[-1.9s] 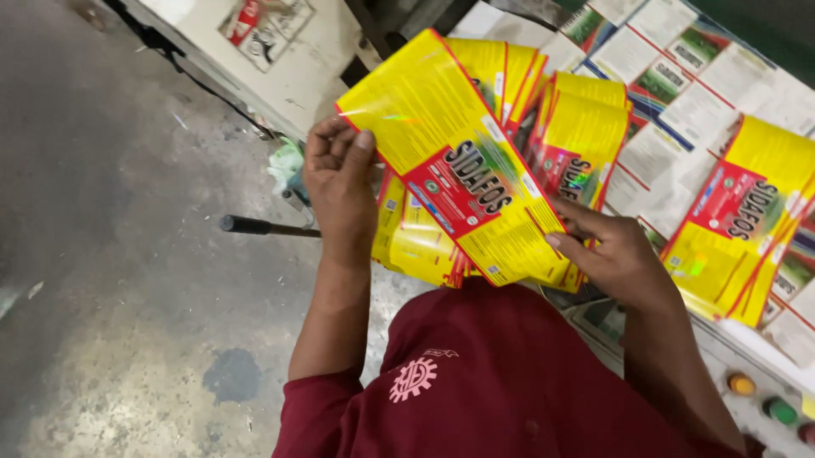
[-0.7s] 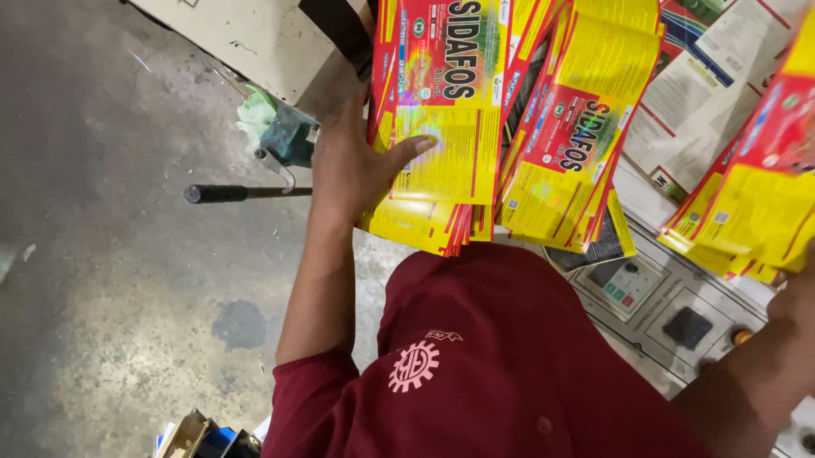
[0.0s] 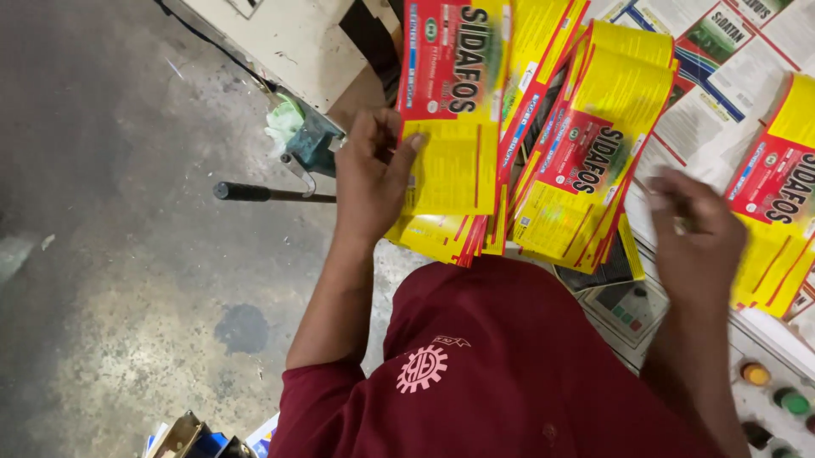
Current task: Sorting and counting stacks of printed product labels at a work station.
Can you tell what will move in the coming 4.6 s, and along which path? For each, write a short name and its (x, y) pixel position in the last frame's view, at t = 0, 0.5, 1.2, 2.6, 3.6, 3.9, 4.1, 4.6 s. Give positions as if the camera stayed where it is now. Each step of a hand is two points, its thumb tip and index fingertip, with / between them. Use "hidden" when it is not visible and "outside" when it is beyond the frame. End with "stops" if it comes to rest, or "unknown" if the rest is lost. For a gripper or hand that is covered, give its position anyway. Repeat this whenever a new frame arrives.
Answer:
yellow and red SIDAFOS label: (453, 70) (601, 88) (602, 140) hidden hidden hidden hidden hidden
yellow and red SIDAFOS label: hidden (459, 103) (477, 75) (600, 129) stops
yellow and red SIDAFOS label: hidden hidden hidden (460, 98) (496, 95) (505, 95) (512, 97) (509, 104)
left hand: (418, 137)/(401, 131) (424, 138)/(394, 118) (421, 140)/(409, 136) (412, 140)/(390, 129) (447, 157)/(433, 156) (453, 156)/(438, 153) (455, 154)/(439, 152) (455, 159)/(449, 154)
right hand: (657, 197)/(666, 173) (608, 182)/(616, 158) (581, 199)/(589, 167) (583, 196)/(600, 160) (529, 199)/(529, 167) (533, 197)/(530, 162) (543, 191)/(534, 162) (551, 190)/(543, 163)

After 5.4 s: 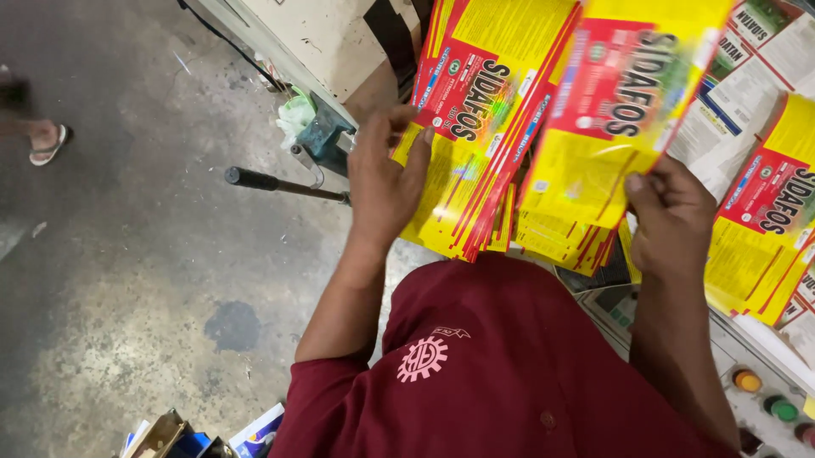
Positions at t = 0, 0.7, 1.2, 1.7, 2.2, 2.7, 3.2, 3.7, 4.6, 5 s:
yellow and red SIDAFOS label: (624, 83) (613, 134) (613, 134) (613, 134) (613, 134) (613, 134) hidden hidden hidden hidden
yellow and red SIDAFOS label: (469, 102) (469, 94) (516, 82) (533, 76) (518, 96) (634, 101) (601, 133) (593, 133) hidden hidden
yellow and red SIDAFOS label: hidden hidden hidden hidden hidden (472, 102) (464, 97) (442, 79) (637, 102) (610, 143)
left hand: (427, 131)/(411, 112) (425, 141)/(404, 139) (461, 154)/(457, 144) (468, 156)/(472, 136) (465, 155)/(466, 129) (440, 139)/(391, 100) (422, 134)/(400, 132) (400, 129)/(397, 125) (460, 159)/(465, 157) (454, 154)/(461, 153)
right hand: (631, 180)/(636, 152) (599, 198)/(610, 167) (537, 199)/(537, 165) (551, 190)/(555, 152) (558, 195)/(558, 158) (622, 195)/(627, 172) (592, 210)/(603, 187) (604, 198)/(645, 163) (634, 175)/(647, 159) (622, 189)/(637, 168)

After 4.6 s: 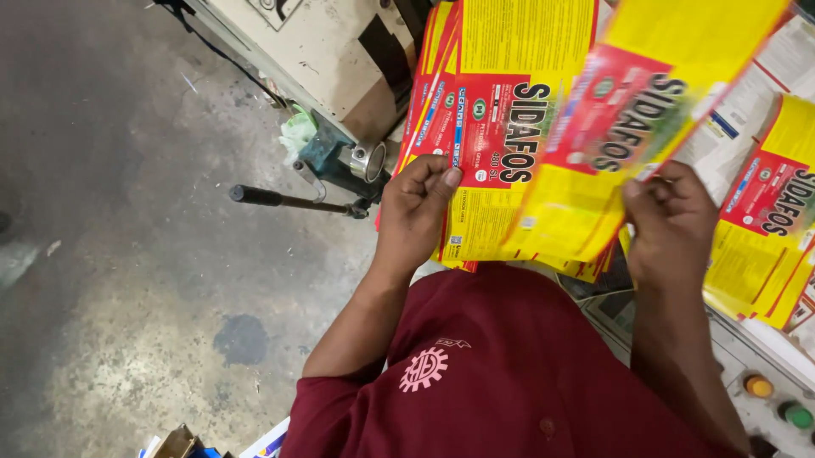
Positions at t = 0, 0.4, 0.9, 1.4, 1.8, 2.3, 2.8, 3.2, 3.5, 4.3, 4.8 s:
yellow and red SIDAFOS label: (630, 117) (607, 156) (571, 133) hidden hidden hidden hidden hidden hidden hidden hidden
yellow and red SIDAFOS label: (512, 132) (511, 132) (627, 151) (587, 163) (601, 165) (601, 165) (601, 165) (601, 165) (601, 165) hidden hidden
yellow and red SIDAFOS label: hidden hidden (474, 119) (474, 119) (453, 109) (478, 93) (497, 105) (497, 113) (482, 147) (598, 150) (605, 152)
yellow and red SIDAFOS label: hidden hidden hidden hidden hidden hidden hidden hidden hidden (452, 130) (478, 115)
left hand: (457, 174)/(462, 172) (452, 169)/(459, 168) (473, 171)/(447, 146) (448, 176)/(406, 144) (420, 153)/(396, 164) (428, 160)/(429, 146) (457, 173)/(457, 155) (460, 177)/(459, 158) (444, 155)/(441, 135) (433, 164)/(397, 139) (423, 148)/(419, 147)
right hand: (630, 188)/(642, 172) (619, 201)/(634, 180) (625, 192)/(633, 171) (597, 194)/(648, 152) (565, 203)/(581, 166) (535, 215)/(537, 170) (542, 206)/(546, 170) (544, 207)/(546, 174) (551, 216)/(551, 183) (609, 219)/(630, 190) (565, 213)/(562, 179)

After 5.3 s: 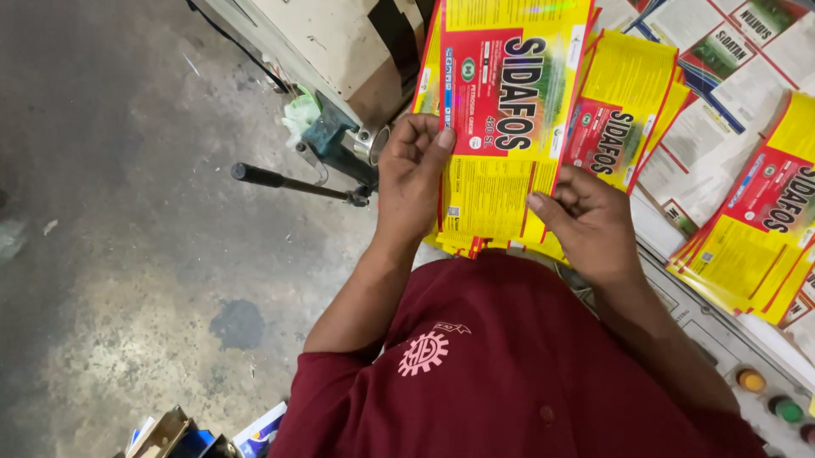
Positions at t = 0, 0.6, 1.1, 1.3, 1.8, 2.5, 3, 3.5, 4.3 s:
yellow and red SIDAFOS label: (507, 97) (514, 111) (558, 102) (627, 108) (619, 127) (619, 127) (619, 127) hidden hidden
yellow and red SIDAFOS label: (429, 95) (429, 95) (429, 95) (429, 95) (461, 117) (548, 144) (638, 144) (630, 139) hidden
yellow and red SIDAFOS label: hidden hidden hidden hidden hidden hidden (508, 126) (546, 147) (628, 130)
yellow and red SIDAFOS label: hidden hidden hidden hidden hidden (444, 117) (444, 117) (444, 117) (464, 111)
left hand: (448, 132)/(447, 130) (455, 147)/(453, 145) (447, 144)/(442, 133) (420, 140)/(389, 117) (431, 154)/(404, 133) (489, 183)/(472, 172) (460, 167)/(464, 160) (492, 181)/(493, 169) (430, 141)/(413, 112)
right hand: (533, 200)/(532, 172) (538, 208)/(535, 183) (567, 203)/(570, 181) (617, 201)/(623, 182) (608, 208)/(651, 176) (563, 197)/(585, 165) (644, 188)/(659, 175) (577, 205)/(583, 163) (635, 184)/(653, 158)

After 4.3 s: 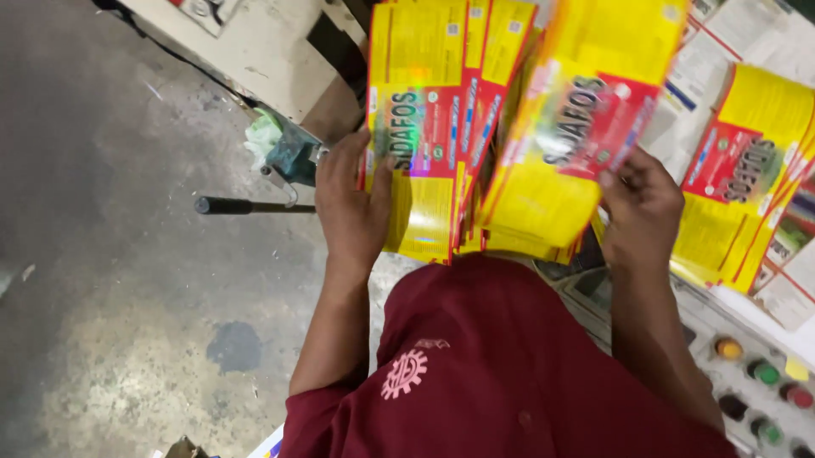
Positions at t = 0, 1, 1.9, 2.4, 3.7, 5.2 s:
yellow and red SIDAFOS label: (590, 125) (595, 144) hidden hidden hidden hidden
yellow and red SIDAFOS label: (415, 131) (419, 121) (563, 161) (565, 154) hidden hidden
yellow and red SIDAFOS label: hidden hidden (451, 105) (438, 106) (575, 137) hidden
yellow and red SIDAFOS label: hidden hidden hidden hidden (471, 114) (566, 119)
left hand: (388, 161)/(366, 133) (376, 160)/(363, 154) (426, 174)/(373, 127) (399, 158)/(384, 169) (397, 157)/(389, 159) (416, 163)/(381, 119)
right hand: (604, 177)/(619, 148) (593, 229)/(588, 203) (574, 197)/(586, 173) (558, 194)/(576, 161) (525, 176)/(522, 152) (592, 152)/(596, 129)

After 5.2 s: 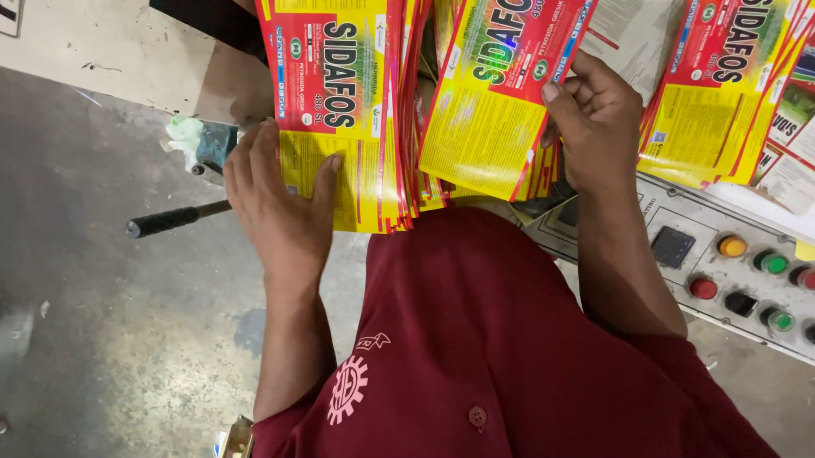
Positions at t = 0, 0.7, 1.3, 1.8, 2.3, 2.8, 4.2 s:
yellow and red SIDAFOS label: (512, 51) (525, 51) (536, 43) (572, 41) (520, 63) (512, 82) hidden
yellow and red SIDAFOS label: (329, 79) (329, 79) (329, 79) (329, 79) (329, 79) (328, 88) (515, 72)
left hand: (337, 158)/(273, 124) (510, 183)/(507, 173) (505, 176)/(504, 166) (426, 171)/(412, 178) (343, 178)/(281, 156) (301, 169)/(282, 163) (329, 177)/(275, 159)
right hand: (549, 87)/(551, 55) (541, 103)/(556, 54) (544, 101)/(557, 58) (606, 81)/(611, 59) (550, 110)/(574, 63) (521, 132)/(543, 82) (544, 138)/(583, 84)

